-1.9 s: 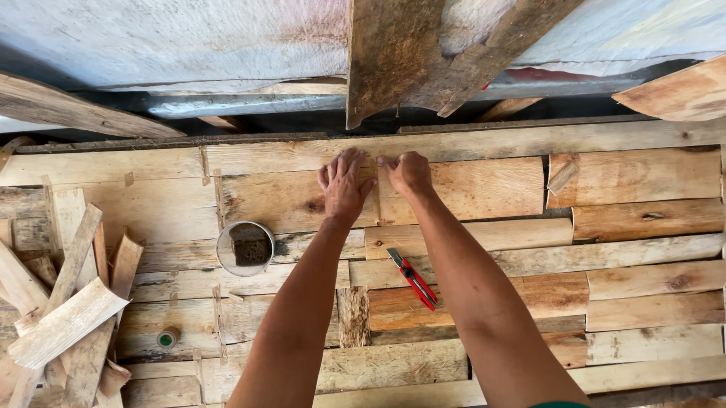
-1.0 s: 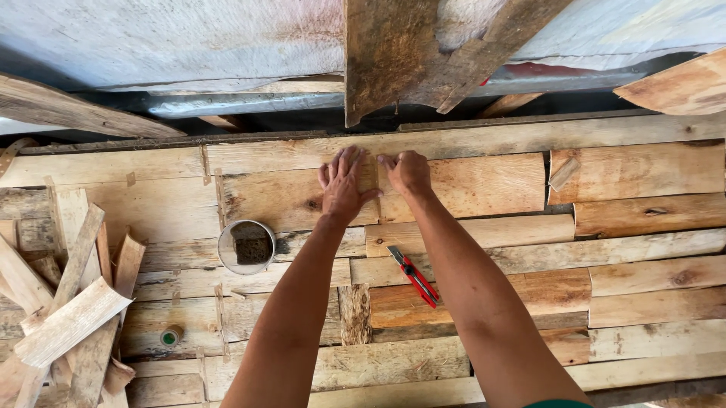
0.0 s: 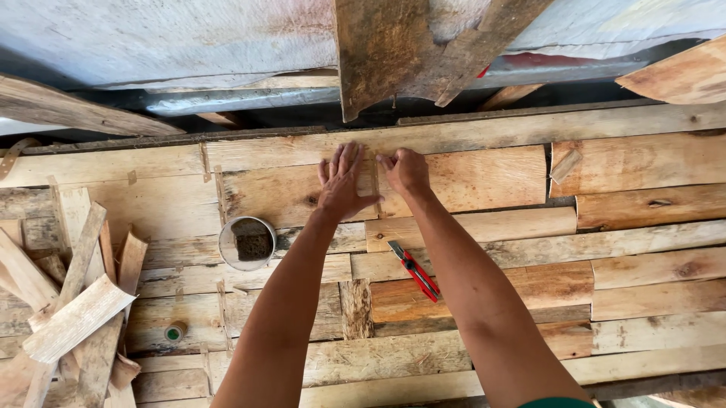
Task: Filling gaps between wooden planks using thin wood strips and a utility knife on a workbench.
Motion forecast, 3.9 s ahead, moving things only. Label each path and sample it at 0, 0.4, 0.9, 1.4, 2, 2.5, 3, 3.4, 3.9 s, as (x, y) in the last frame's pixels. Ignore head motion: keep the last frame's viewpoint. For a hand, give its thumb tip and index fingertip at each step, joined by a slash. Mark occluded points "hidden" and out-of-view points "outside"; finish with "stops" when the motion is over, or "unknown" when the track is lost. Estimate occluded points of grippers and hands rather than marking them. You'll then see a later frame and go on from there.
left hand: (383, 205)/(359, 144) (383, 213)/(363, 150) (382, 223)/(363, 147) (379, 211)/(363, 147) stops
right hand: (376, 158)/(393, 166) (375, 160)/(391, 171) (376, 159)/(392, 168) (371, 176)/(394, 170) (370, 169)/(398, 169) (370, 162)/(395, 164) (369, 155)/(395, 171) (372, 159)/(388, 163) (372, 165)/(394, 168)

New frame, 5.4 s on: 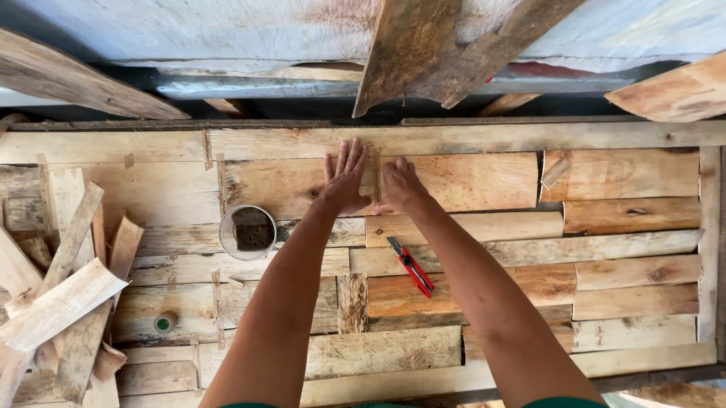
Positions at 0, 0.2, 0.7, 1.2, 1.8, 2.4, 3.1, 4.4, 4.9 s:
left hand: (367, 204)/(364, 143) (367, 203)/(365, 142) (362, 214)/(361, 193) (368, 237)/(370, 219) (360, 246)/(373, 225) (357, 247)/(372, 225) (359, 249)/(373, 226) (367, 239)/(362, 222) (372, 230)/(364, 230)
right hand: (377, 216)/(388, 172) (376, 213)/(389, 171) (370, 210)/(385, 179) (371, 208)/(382, 179) (387, 249)/(399, 236) (383, 260)/(400, 242) (383, 261)/(399, 244) (388, 259)/(400, 244) (388, 259)/(399, 246)

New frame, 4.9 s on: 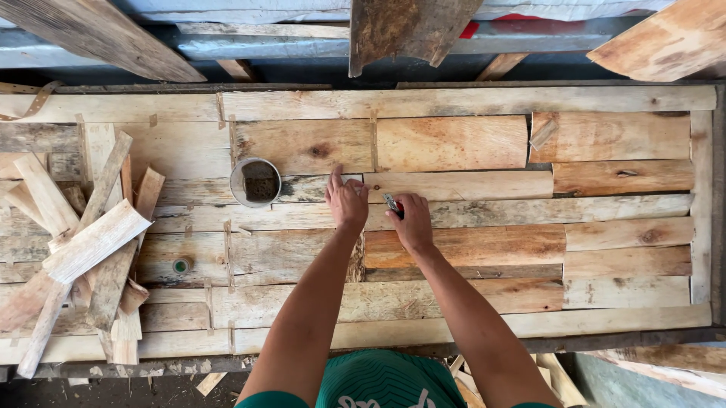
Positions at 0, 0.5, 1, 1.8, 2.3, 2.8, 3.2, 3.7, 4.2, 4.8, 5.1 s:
red utility knife: (398, 211) (397, 211) (395, 211) (397, 212) (398, 214) (397, 215) (407, 216) (413, 212) stops
left hand: (370, 188)/(362, 188) (366, 189)/(362, 188) (366, 190)/(361, 187) (366, 194)/(371, 180) (369, 196)/(373, 180) (372, 201)/(372, 179) stops
right hand: (384, 214)/(395, 202) (385, 213)/(395, 201) (391, 201)/(397, 184) (400, 199)/(400, 175) (400, 201)/(401, 177) (400, 203)/(407, 193) (401, 222)/(408, 210) (414, 221)/(418, 202) stops

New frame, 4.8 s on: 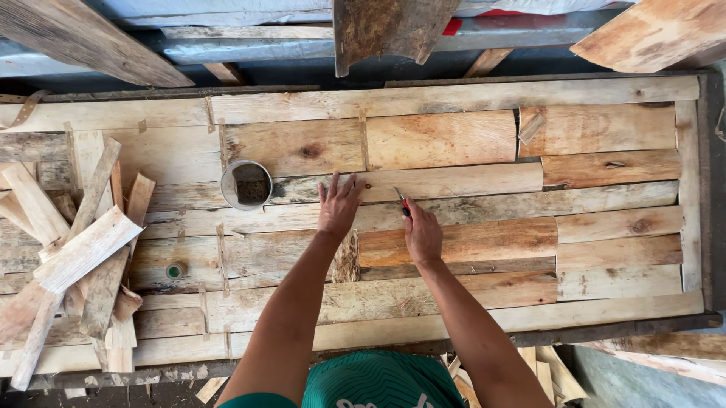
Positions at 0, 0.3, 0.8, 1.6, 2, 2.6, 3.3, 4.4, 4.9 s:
red utility knife: (405, 209) (405, 209) (404, 209) (404, 208) (400, 217) (389, 228) (394, 233) stops
left hand: (358, 201)/(363, 180) (360, 203)/(362, 183) (360, 205)/(361, 184) (360, 202)/(361, 183) (360, 203)/(360, 183) (360, 203)/(361, 183) (342, 199)/(363, 183) (355, 231)/(349, 203) (354, 234)/(349, 205)
right hand: (405, 217)/(409, 197) (406, 218)/(409, 198) (406, 217)/(407, 197) (407, 218)/(409, 197) (397, 226)/(403, 207) (389, 226)/(397, 210) (392, 206)/(385, 188) stops

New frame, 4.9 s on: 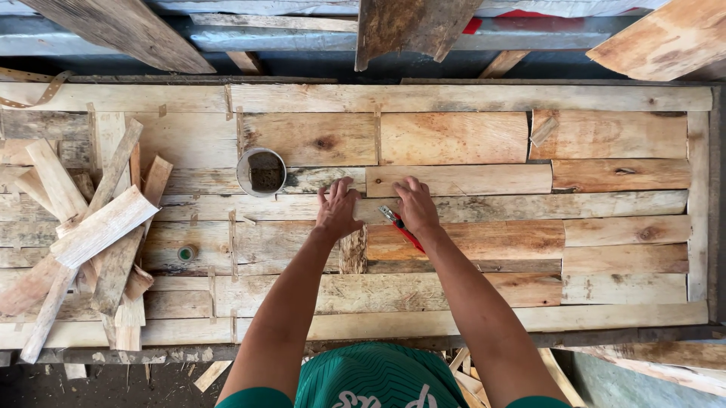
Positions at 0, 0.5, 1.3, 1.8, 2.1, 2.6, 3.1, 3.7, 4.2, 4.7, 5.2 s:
left hand: (362, 227)/(357, 198) (361, 226)/(357, 196) (358, 221)/(359, 198) (339, 210)/(355, 190) (356, 215)/(356, 194) (355, 220)/(355, 194) (356, 220)/(356, 199) (351, 218)/(356, 198) (348, 214)/(356, 192) (353, 212)/(353, 195) (321, 217)/(316, 219)
right hand: (401, 202)/(395, 185) (401, 202)/(395, 184) (398, 205)/(394, 184) (400, 203)/(396, 185) (397, 204)/(395, 185) (396, 204)/(395, 185) (395, 205)/(395, 185) (395, 208)/(396, 183) (397, 206)/(395, 188) (396, 204)/(395, 188) (360, 212)/(362, 209)

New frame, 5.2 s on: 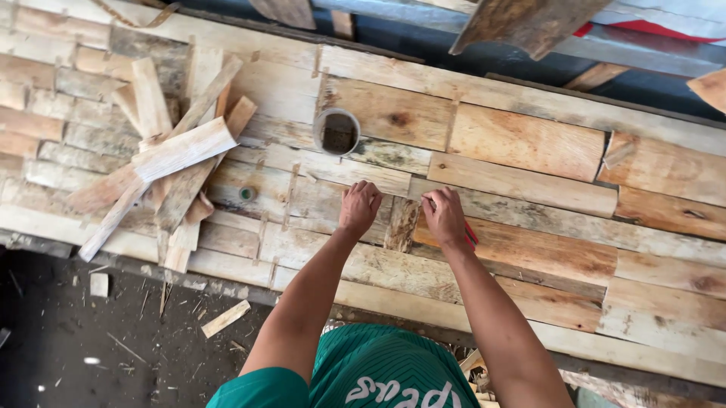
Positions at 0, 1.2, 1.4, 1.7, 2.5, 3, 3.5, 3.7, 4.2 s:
strip of brown paper tape: hidden (290, 186) (340, 209) (368, 221) (390, 215) (367, 224) stops
left hand: (383, 195)/(377, 196) (295, 192)/(295, 185) (345, 209)/(347, 200) (364, 222)/(370, 217) (360, 222)/(356, 234) (367, 229)/(369, 232) (360, 227)/(360, 232) (361, 229)/(362, 231) (367, 228)/(364, 229)
right hand: (423, 198)/(425, 196) (334, 212)/(334, 197) (347, 218)/(347, 198) (366, 226)/(366, 215) (422, 205)/(422, 206) (370, 223)/(367, 223) (379, 227)/(376, 225) (367, 233)/(372, 232) (368, 227)/(372, 231)

